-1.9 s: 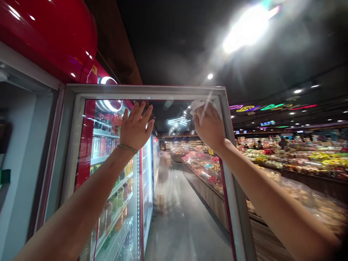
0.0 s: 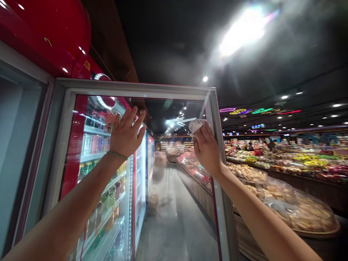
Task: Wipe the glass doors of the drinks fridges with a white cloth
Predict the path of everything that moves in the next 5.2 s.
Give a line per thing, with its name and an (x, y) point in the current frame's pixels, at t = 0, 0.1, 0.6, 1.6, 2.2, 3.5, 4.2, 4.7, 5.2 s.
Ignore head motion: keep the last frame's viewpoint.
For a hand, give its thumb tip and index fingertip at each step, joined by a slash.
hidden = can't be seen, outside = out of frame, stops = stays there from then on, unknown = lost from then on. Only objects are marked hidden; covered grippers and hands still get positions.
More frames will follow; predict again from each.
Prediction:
white cloth: (198, 127) (187, 133) (181, 125) (173, 125) (168, 128) (185, 133) (188, 139) (183, 138) (180, 126)
left hand: (145, 128)/(146, 114) (145, 135)/(148, 120) (145, 140)/(148, 125) stops
right hand: (191, 142)/(186, 129) (188, 143)/(181, 131) (181, 139)/(173, 128) (172, 133)/(164, 126) (172, 136)/(161, 129) (185, 145)/(174, 136) (190, 152)/(184, 137) (185, 148)/(177, 134) (178, 140)/(169, 127)

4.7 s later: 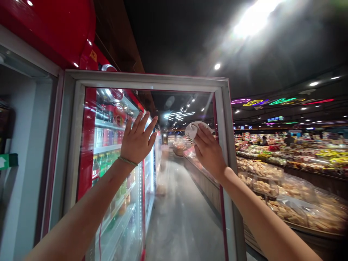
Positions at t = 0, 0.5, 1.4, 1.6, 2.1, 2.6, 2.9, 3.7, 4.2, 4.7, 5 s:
white cloth: (196, 130) (193, 117) (182, 120) (177, 118) (177, 116) (168, 119) (165, 121) (166, 116) (157, 120) (159, 110) (154, 111)
left hand: (155, 133)/(158, 118) (155, 133)/(158, 118) (154, 133)/(157, 118) (155, 133)/(156, 117) (142, 137)/(139, 119) (135, 139)/(133, 121) (136, 140)/(133, 122) (136, 140)/(133, 122) (136, 140)/(133, 122) (135, 140)/(131, 122) (134, 140)/(130, 121)
right hand: (198, 141)/(190, 126) (191, 133)/(182, 118) (182, 130)/(171, 118) (181, 130)/(170, 119) (177, 128)/(166, 116) (171, 129)/(160, 118) (169, 130)/(157, 118) (165, 129)/(155, 118) (160, 129)/(148, 119) (160, 124)/(148, 113) (154, 123)/(143, 114)

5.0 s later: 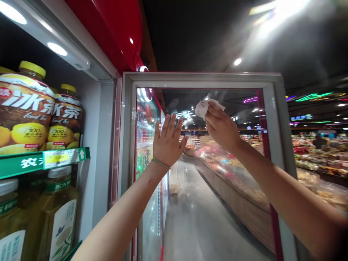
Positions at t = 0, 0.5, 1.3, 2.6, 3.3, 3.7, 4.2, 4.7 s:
white cloth: (207, 108) (198, 105) (198, 92) (200, 104) (213, 107) (199, 118) (193, 113) (188, 111)
left hand: (187, 137)/(183, 118) (189, 137)/(183, 117) (185, 144)/(181, 125) (184, 143)/(184, 128) (183, 143)/(183, 129) (181, 145)/(181, 131) (173, 148)/(172, 133) (168, 150)/(167, 136)
right hand: (205, 121)/(193, 111) (203, 115)/(189, 110) (200, 106)/(184, 98) (204, 114)/(190, 111) (212, 118)/(199, 115) (202, 127)/(191, 122) (194, 124)/(183, 119) (186, 124)/(176, 118)

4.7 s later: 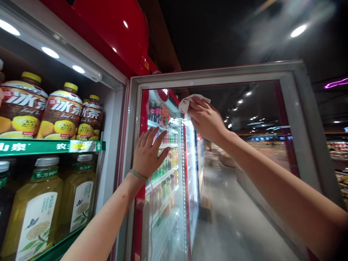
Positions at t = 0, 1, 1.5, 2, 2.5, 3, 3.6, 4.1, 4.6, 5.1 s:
white cloth: (191, 104) (163, 106) (156, 109) (151, 117) (146, 124) (147, 128) (163, 121) (174, 120) (184, 120) (191, 119)
left hand: (168, 148)/(167, 132) (159, 155)/(160, 141) (157, 163)/(160, 149) (140, 161)/(146, 147) (135, 159)/(139, 145) (135, 159)/(140, 145) (138, 161)/(145, 148) (152, 160)/(158, 147) (161, 162)/(167, 149) (169, 163)/(174, 150)
right hand: (191, 118)/(178, 112) (165, 117)/(154, 114) (159, 118)/(148, 117) (156, 122)/(144, 121) (152, 130)/(140, 127) (154, 134)/(141, 130) (165, 135)/(152, 130) (174, 135)/(160, 128) (184, 134)/(170, 128) (192, 134)/(177, 125)

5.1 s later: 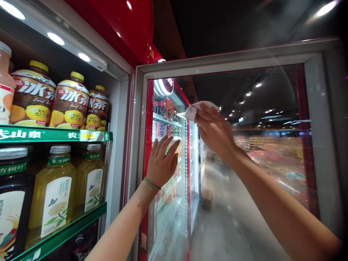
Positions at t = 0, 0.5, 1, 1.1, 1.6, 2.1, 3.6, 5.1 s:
white cloth: (199, 110) (206, 114) (212, 117) (224, 113) (237, 114) (254, 115) (302, 133) (294, 153)
left hand: (175, 154)/(181, 142) (175, 154)/(182, 142) (175, 155)/(182, 142) (175, 155)/(182, 142) (192, 154)/(200, 140) (216, 156)/(228, 143) (242, 159)/(260, 147) (242, 173)/(256, 160)
right hand: (199, 126)/(184, 116) (210, 127)/(195, 116) (217, 129)/(201, 117) (220, 129)/(204, 117) (231, 131)/(215, 117) (247, 133)/(230, 118) (302, 149)/(283, 131) (301, 171)/(286, 145)

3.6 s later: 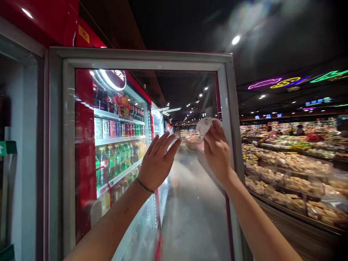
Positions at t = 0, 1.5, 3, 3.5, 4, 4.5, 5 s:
white cloth: (207, 126) (202, 141) (164, 138) (167, 128) (162, 129) (159, 129) (156, 125)
left hand: (171, 151)/(181, 140) (171, 163)/(179, 150) (136, 165)/(140, 150) stops
right hand: (208, 137)/(198, 125) (206, 153)/(197, 136) (172, 147)/(160, 138) (168, 143)/(157, 134) (163, 143)/(151, 135) (161, 142)/(148, 135) (159, 137)/(149, 133)

